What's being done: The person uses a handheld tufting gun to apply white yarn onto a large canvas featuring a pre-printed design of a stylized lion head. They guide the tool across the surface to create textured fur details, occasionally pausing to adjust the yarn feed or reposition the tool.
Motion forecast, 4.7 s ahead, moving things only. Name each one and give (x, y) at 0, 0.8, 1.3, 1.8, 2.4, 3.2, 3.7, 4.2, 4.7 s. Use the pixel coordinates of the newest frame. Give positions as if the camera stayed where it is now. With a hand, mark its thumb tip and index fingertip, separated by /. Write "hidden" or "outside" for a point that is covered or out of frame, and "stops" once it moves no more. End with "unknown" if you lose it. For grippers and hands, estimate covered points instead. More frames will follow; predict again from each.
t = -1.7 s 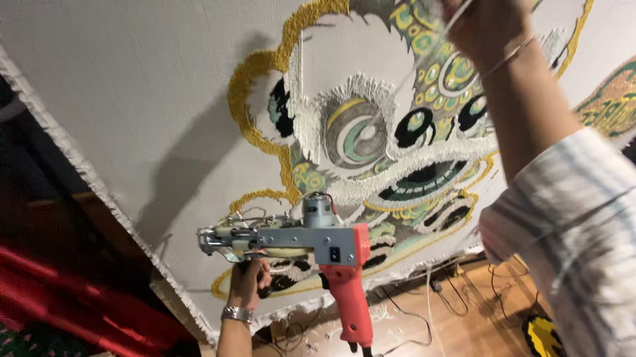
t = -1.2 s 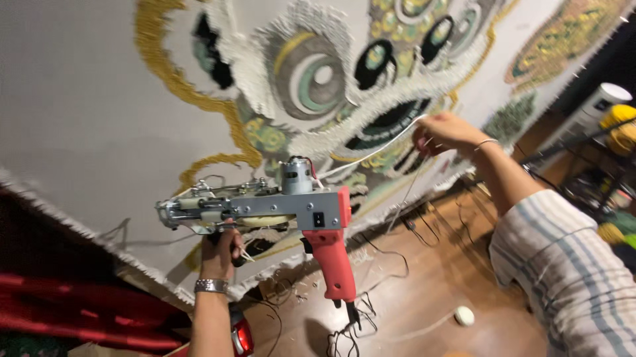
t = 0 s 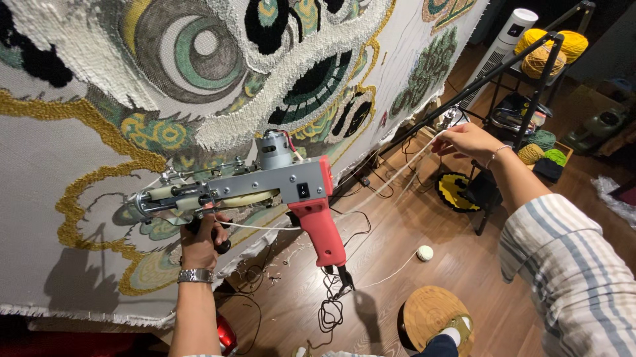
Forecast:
tufting gun with red handle: (260, 184) (259, 187) (266, 188) (268, 190) (289, 154) (332, 159) (340, 156) (316, 155) (285, 151)
strand of white yarn: (390, 180) (390, 179) (389, 185) (389, 184) (278, 256) (282, 261) (282, 261) (260, 252) (239, 234)
left hand: (210, 213)/(212, 208) (209, 208)/(216, 216) (217, 213)/(217, 211) (215, 213)/(220, 216) (235, 192)/(240, 192) (271, 186)/(273, 190) (276, 190)/(274, 196) (252, 187)/(250, 185) (226, 173)/(222, 175)
right hand: (440, 136)/(433, 147) (440, 137)/(431, 148) (435, 139)/(427, 151) (432, 141)/(425, 150) (385, 165)/(368, 151) (373, 169)/(361, 179) (376, 173)/(363, 182) (352, 185)/(339, 199) (310, 188)/(311, 194)

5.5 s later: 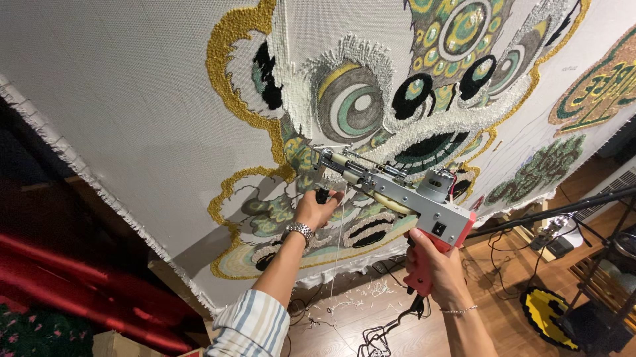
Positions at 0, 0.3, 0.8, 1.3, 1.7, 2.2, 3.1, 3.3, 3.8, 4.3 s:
tufting gun with red handle: (401, 196) (401, 195) (398, 193) (381, 184) (362, 182) (364, 185) (361, 179) (362, 178) (357, 179) (356, 173)
strand of white yarn: (340, 243) (335, 244) (338, 242) (331, 229) (328, 232) (325, 232) (323, 226) (327, 226) stops
left hand: (342, 195)/(332, 206) (341, 194)/(331, 200) (337, 192)/(329, 198) (320, 185)/(310, 190) (304, 175)/(292, 177) (294, 172)/(286, 176) (296, 166)/(288, 172) (298, 165)/(290, 171) (301, 163)/(295, 166) (300, 159)/(293, 163)
right hand: (415, 232)/(415, 236) (412, 231)/(413, 234) (408, 229)/(410, 230) (390, 220)/(389, 223) (363, 220)/(364, 224) (356, 224)/(350, 226) (355, 216)/(355, 222) (356, 217)/(356, 219) (359, 222)/(361, 227) (361, 213)/(364, 224)

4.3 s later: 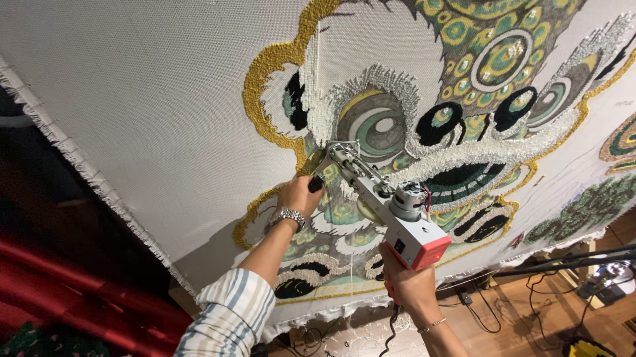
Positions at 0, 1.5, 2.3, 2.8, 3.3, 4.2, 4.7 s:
tufting gun with red handle: (380, 204) (390, 187) (390, 183) (394, 179) (426, 185) (431, 226) (426, 238)
strand of white yarn: (352, 253) (339, 254) (361, 241) (365, 241) (367, 239) (364, 270) (354, 282)
left hand: (324, 186)/(317, 189) (327, 166)/(319, 169) (327, 162)/(320, 164) (330, 160)/(322, 165) (375, 182)/(372, 174) (373, 217)/(372, 221) (361, 235)/(358, 242)
right hand: (383, 246)/(387, 258) (389, 232)/(391, 242) (389, 229)/(393, 239) (392, 234)/(392, 228) (433, 241)/(432, 236) (443, 278)/(428, 267) (437, 286)/(429, 278)

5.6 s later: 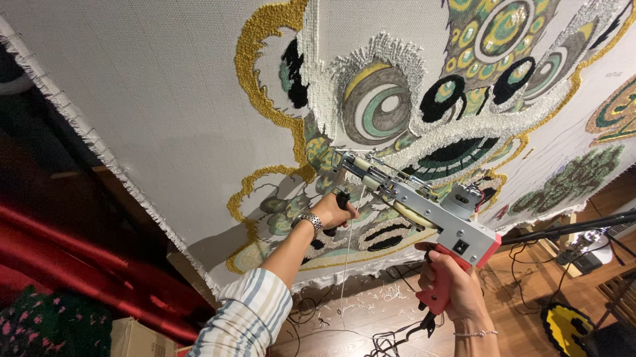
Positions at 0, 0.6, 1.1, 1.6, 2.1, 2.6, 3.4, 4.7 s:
tufting gun with red handle: (422, 207) (427, 209) (433, 226) (421, 234) (363, 299) (389, 331) (402, 343) (402, 347)
strand of white yarn: (348, 256) (355, 254) (346, 280) (352, 284) (366, 212) (399, 239) (404, 239) (398, 238)
left hand: (353, 212)/(353, 217) (357, 215)/(361, 212) (370, 217)/(352, 223) (358, 218)/(357, 220) (371, 232)/(376, 236) (371, 271)/(368, 271) (384, 278)/(367, 279) (381, 285)/(365, 283)
right hand: (433, 254)/(420, 247) (439, 254)/(421, 250) (457, 273)/(437, 271) (444, 286)/(430, 274) (426, 258)/(419, 245) (405, 245)/(398, 238) (410, 244)/(407, 241) (402, 243)/(399, 240)

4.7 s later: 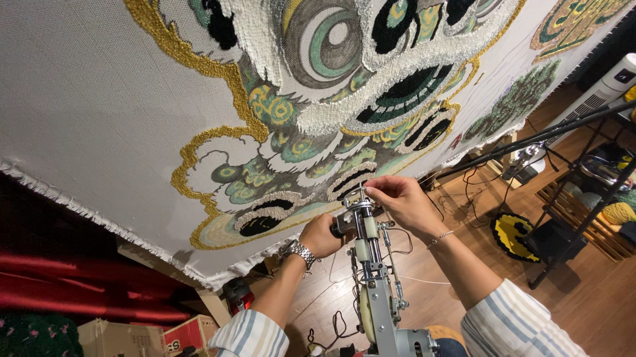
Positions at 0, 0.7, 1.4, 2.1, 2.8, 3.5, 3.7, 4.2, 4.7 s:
tufting gun with red handle: (380, 292) (380, 296) (379, 300) (386, 301) (393, 296) (383, 290) (374, 285) (380, 275) (384, 273)
strand of white yarn: (364, 187) (366, 192) (373, 206) (384, 210) (395, 209) (386, 207) (374, 207) (374, 200) (363, 182)
left hand: (353, 237)/(337, 238) (356, 240)/(339, 242) (358, 247)/(337, 247) (367, 248)/(348, 245) (380, 246)/(358, 248) (368, 246)/(354, 241) (353, 245)/(341, 232) (344, 229)/(342, 226) (333, 210)/(340, 215)
right hand: (369, 191)/(365, 189) (372, 196)/(369, 191) (374, 189)/(359, 195) (374, 194)/(371, 201) (384, 194)/(387, 204) (377, 182)/(368, 198) (388, 182)/(372, 195) (397, 204)/(384, 203) (385, 224)/(377, 211)

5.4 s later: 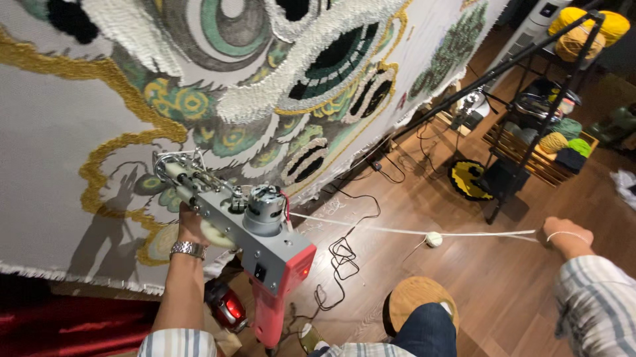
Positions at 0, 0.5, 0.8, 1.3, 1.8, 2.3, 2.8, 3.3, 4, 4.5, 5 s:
tufting gun with red handle: (237, 226) (308, 212) (315, 208) (324, 205) (346, 191) (348, 183) (356, 161) (350, 157) (330, 148) (298, 148) (292, 148)
strand of white yarn: (417, 232) (440, 164) (482, 123) (412, 239) (313, 243) (309, 222) (302, 241) (304, 231) (270, 231) (235, 238) (232, 239)
left hand: (208, 198)/(210, 195) (270, 175)/(277, 178) (278, 176)/(285, 177) (256, 181)/(259, 184) (272, 175)/(273, 181) (275, 174)/(274, 175) (274, 169)/(273, 165) (282, 170)/(279, 171) (246, 177)/(238, 193) (210, 172)/(201, 183) (203, 171)/(192, 181)
right hand: (535, 224)/(538, 223) outside (506, 4)/outside (400, 151)/(385, 145) (386, 178)/(379, 170) (417, 167)/(387, 163) (393, 188)/(379, 189) (381, 193)/(382, 198) (352, 193)/(351, 193) (314, 196)/(318, 197) (305, 196)/(312, 196)

